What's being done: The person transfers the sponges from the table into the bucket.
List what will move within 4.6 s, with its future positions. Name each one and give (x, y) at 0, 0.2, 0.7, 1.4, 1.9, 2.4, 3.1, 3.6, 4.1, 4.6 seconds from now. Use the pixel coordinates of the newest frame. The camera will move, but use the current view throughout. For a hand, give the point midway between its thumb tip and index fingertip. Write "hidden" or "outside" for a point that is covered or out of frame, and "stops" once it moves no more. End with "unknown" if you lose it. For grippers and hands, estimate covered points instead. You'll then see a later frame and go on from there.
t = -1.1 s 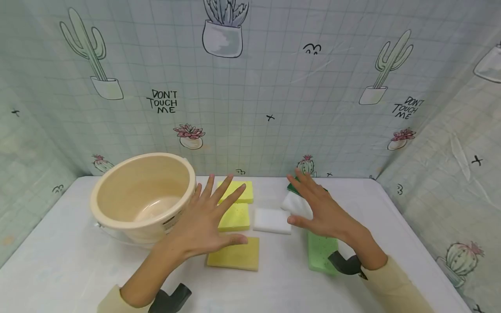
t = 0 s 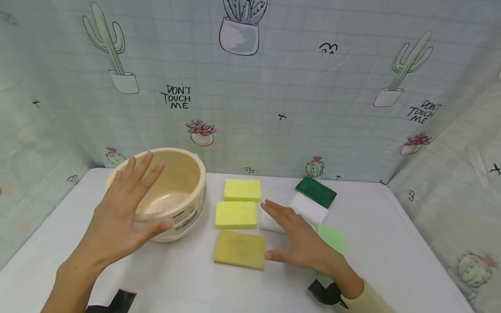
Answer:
dark yellow sponge: (240, 250) (240, 250) (240, 250) (241, 248) (241, 248) (239, 232) (226, 203) (203, 185) (182, 175) (155, 176)
left hand: (164, 196) (143, 191) (124, 186) (115, 188) stops
right hand: (262, 230) (258, 238) (253, 252) (255, 252) (257, 251) (256, 236) (246, 208) (225, 190) (204, 179) (178, 178)

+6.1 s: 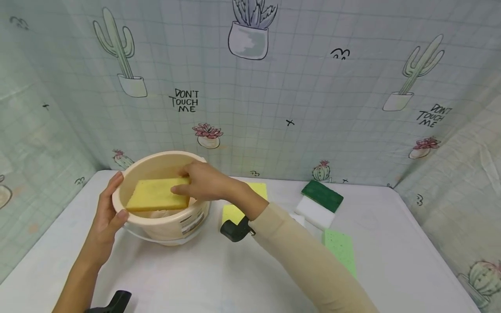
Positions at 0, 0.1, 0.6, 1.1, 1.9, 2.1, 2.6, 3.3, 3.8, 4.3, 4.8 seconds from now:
dark yellow sponge: (158, 195) (173, 207) stops
light yellow sponge: (233, 215) (233, 215) (233, 215) (233, 215) (233, 215) (233, 215) (233, 215) (233, 215) (242, 217) stops
right hand: (173, 184) (173, 182) (181, 179) (207, 176) (232, 190) (237, 195) (248, 211) (254, 218) stops

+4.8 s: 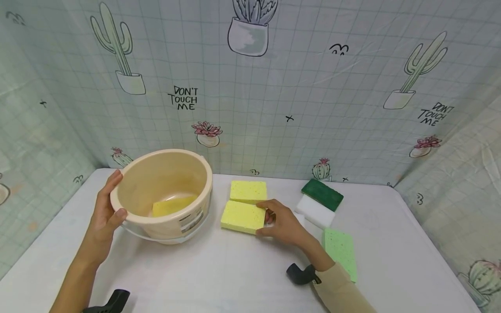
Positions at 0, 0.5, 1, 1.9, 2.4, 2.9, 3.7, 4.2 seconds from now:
light yellow sponge: (243, 217) (246, 206) (248, 191) (217, 171) (185, 170) (163, 177) (152, 191) (152, 193)
right hand: (254, 220) (257, 211) (261, 198) (233, 178) (202, 174) (180, 179) (165, 189) (170, 189)

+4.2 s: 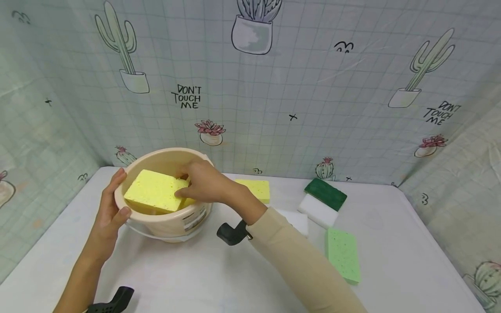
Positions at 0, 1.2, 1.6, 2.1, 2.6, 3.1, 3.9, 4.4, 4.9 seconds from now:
light yellow sponge: (155, 191) (167, 205) stops
right hand: (173, 188) (173, 185) (180, 181) (199, 177) (225, 181) (243, 181) (256, 186) (261, 187) (261, 191)

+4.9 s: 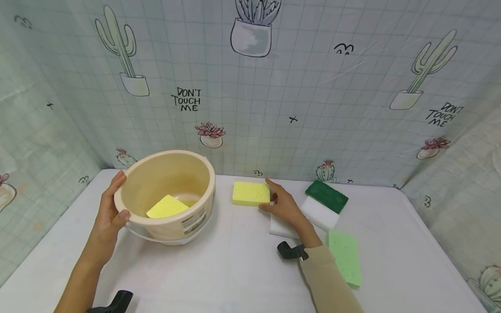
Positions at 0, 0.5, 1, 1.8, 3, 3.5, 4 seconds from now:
light yellow sponge: (251, 193) (250, 196) (249, 196) (249, 198) (248, 177) (240, 167) (215, 162)
right hand: (261, 193) (262, 197) (262, 198) (261, 201) (264, 182) (256, 171) (232, 166)

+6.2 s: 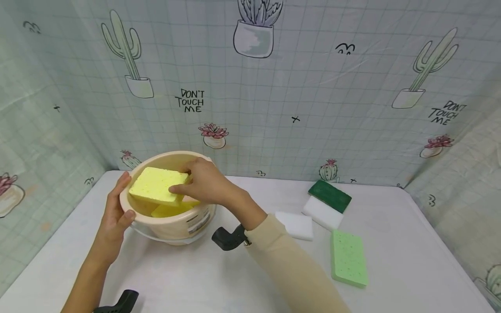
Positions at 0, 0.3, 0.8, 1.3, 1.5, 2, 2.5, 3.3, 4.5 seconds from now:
light yellow sponge: (158, 186) (158, 189) (158, 192) (169, 205) stops
right hand: (173, 185) (175, 184) (176, 188) (175, 188) (175, 187) (182, 183) (204, 183) (260, 194) (325, 224)

